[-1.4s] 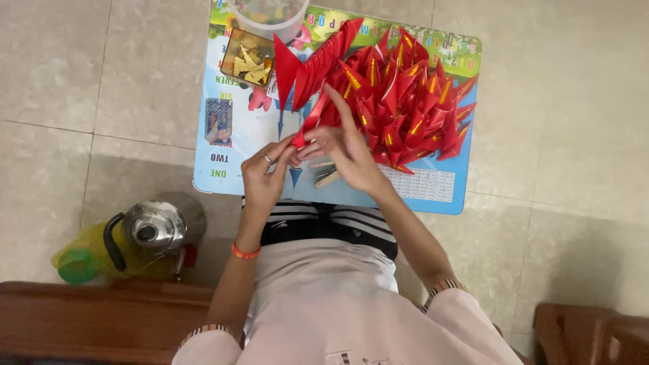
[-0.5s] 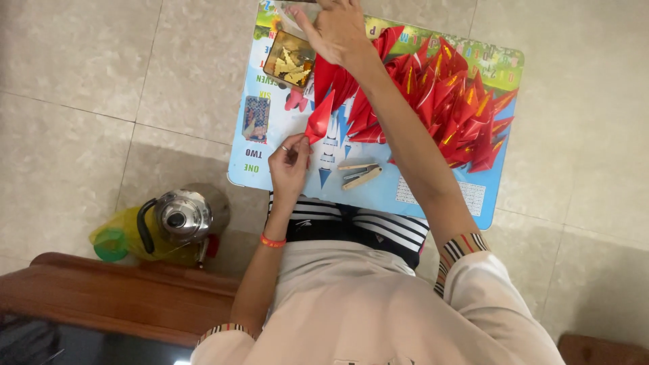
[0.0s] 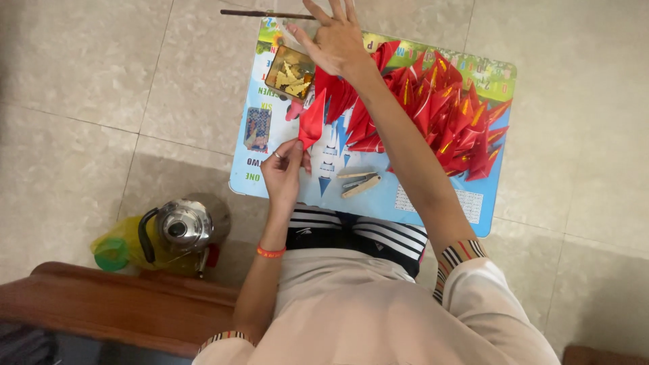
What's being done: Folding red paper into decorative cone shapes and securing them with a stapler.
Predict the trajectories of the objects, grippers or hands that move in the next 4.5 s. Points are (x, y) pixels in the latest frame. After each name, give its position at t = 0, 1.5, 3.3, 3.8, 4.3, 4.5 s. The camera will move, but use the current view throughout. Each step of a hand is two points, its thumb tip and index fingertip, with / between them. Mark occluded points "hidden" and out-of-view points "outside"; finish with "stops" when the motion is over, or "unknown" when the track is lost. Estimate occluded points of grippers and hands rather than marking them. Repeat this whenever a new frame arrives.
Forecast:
red paper cone: (311, 122) (348, 159) (272, 136) (274, 138) (263, 134) (259, 135)
left hand: (300, 145)/(306, 139) (319, 163)/(324, 167) (265, 161)/(269, 157) (266, 164)/(270, 159) (263, 160)/(267, 156) (271, 157)/(272, 151)
right hand: (293, 30)/(316, 51) (418, 165)/(368, 153) (286, 80)/(287, 69) unknown

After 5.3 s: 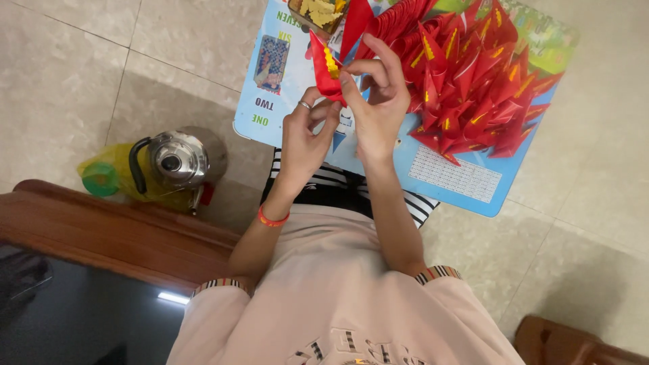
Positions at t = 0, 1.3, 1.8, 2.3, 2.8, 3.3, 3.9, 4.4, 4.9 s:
red paper cone: (326, 71) (349, 76) (355, 89) (355, 94) (356, 99) (353, 101) (361, 97) (365, 92) (367, 90)
gold zigzag paper strip: (331, 62) (337, 73) (353, 82) (350, 90) (351, 94) (351, 96) (358, 91) (363, 87) (363, 84)
left hand: (337, 106)/(335, 91) (345, 114)/(338, 93) (343, 123)/(343, 89) (349, 91)/(350, 79) (349, 90)/(350, 82) (345, 85)/(344, 80) (352, 78)/(352, 73) (356, 78)/(356, 73) (355, 77)/(360, 64)
right hand: (342, 79)/(367, 38) (336, 92)/(400, 34) (352, 101)/(380, 45) (350, 108)/(370, 59) (355, 107)/(373, 65) (354, 113)/(372, 66) (370, 102)/(377, 63) stops

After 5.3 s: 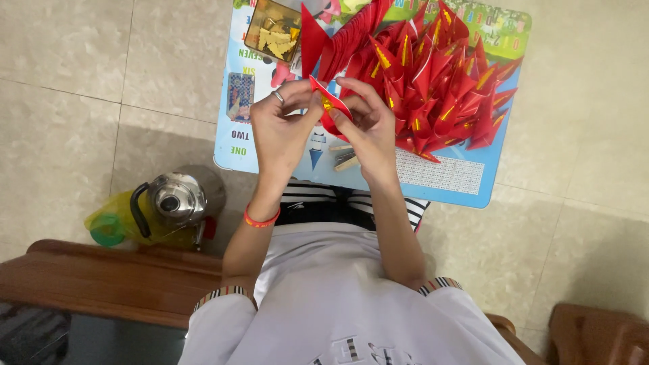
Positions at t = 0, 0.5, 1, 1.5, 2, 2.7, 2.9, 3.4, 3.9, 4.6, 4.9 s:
red paper cone: (331, 105) (332, 109) (333, 113) (343, 118) (410, 140) (397, 148) (395, 146) (400, 141) hidden hidden hidden
gold zigzag paper strip: (327, 103) (326, 102) (328, 106) (337, 110) (414, 132) (390, 143) (390, 142) (394, 142) hidden hidden hidden
red paper cone with gold strip: hidden hidden hidden hidden hidden hidden hidden (356, 75) (339, 86) (354, 98) (352, 99)
left hand: (320, 96)/(319, 83) (309, 87)/(316, 73) (309, 88)/(319, 79) (320, 90)/(326, 82) (378, 112)/(384, 105) (325, 115)/(335, 111) (325, 111)/(328, 95) (352, 105)/(346, 90) (325, 101)/(319, 91) (340, 113)/(338, 99) (349, 128)/(348, 111)
right hand: (333, 116)/(340, 82) (334, 117)/(340, 83) (337, 120)/(335, 90) (367, 153)/(392, 120) (410, 164)/(425, 141) (410, 172)/(404, 145) (409, 171)/(406, 146) (397, 163)/(393, 144) (374, 143)/(372, 122) (368, 132)/(366, 103) (372, 126)/(373, 97)

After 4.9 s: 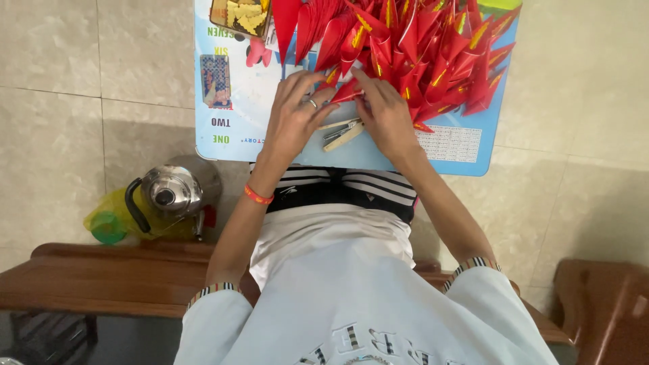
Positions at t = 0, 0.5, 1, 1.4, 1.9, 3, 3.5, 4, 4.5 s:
red paper cone: (347, 91) (350, 89) (341, 91) (355, 100) (306, 79) (260, 64) (259, 68) (296, 65) (308, 80)
left hand: (333, 106)/(329, 88) (333, 105)/(328, 95) (318, 116)/(317, 103) (335, 121)/(336, 109) (283, 104)/(281, 93) (239, 92)/(236, 84) (234, 90)/(232, 81) (245, 69)/(245, 54) (271, 80)/(273, 66)
right hand: (358, 101)/(354, 69) (362, 102)/(361, 70) (368, 105)/(369, 77) (356, 123)/(373, 77) (348, 120)/(370, 68) unknown

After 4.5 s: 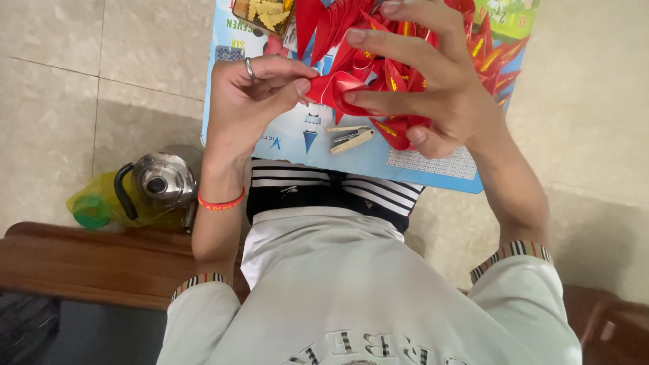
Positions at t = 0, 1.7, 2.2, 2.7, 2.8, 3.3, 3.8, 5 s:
red paper cone: (337, 89) (265, 100) (264, 100) (288, 98) (289, 97) (292, 98) (293, 79) (323, 110)
gold zigzag paper strip: hidden hidden hidden hidden (277, 14) (294, 44) (313, 77) hidden
left hand: (304, 85)/(309, 72) (234, 121)/(237, 111) (233, 120)/(236, 111) (253, 115)/(257, 105) (255, 113)/(260, 104) (258, 113)/(262, 103) (266, 107)/(272, 96) (296, 123)/(306, 116)

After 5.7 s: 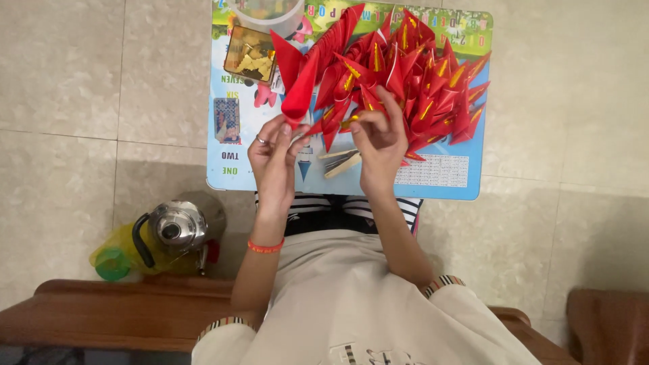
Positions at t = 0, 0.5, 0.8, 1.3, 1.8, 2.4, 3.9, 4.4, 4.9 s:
red paper cone: (299, 94) (332, 90) (345, 101) (349, 106) (353, 109) (345, 119) (351, 134) stops
gold zigzag paper strip: (351, 121) (342, 104) (345, 111) (349, 111) (354, 110) (342, 121) (351, 133) (354, 130) (356, 129)
left hand: (287, 129)/(289, 116) (316, 128)/(318, 115) (325, 132)/(326, 121) (327, 137)/(328, 126) (331, 141)/(332, 129) (336, 134)/(335, 111) (347, 139)/(345, 127) stops
right hand: (350, 127)/(378, 90) (343, 109)/(376, 63) (346, 102)/(382, 58) (354, 96)/(390, 54) (360, 94)/(382, 55) (347, 104)/(367, 70) (353, 126)/(364, 83) (357, 120)/(366, 78) (364, 115)/(366, 80)

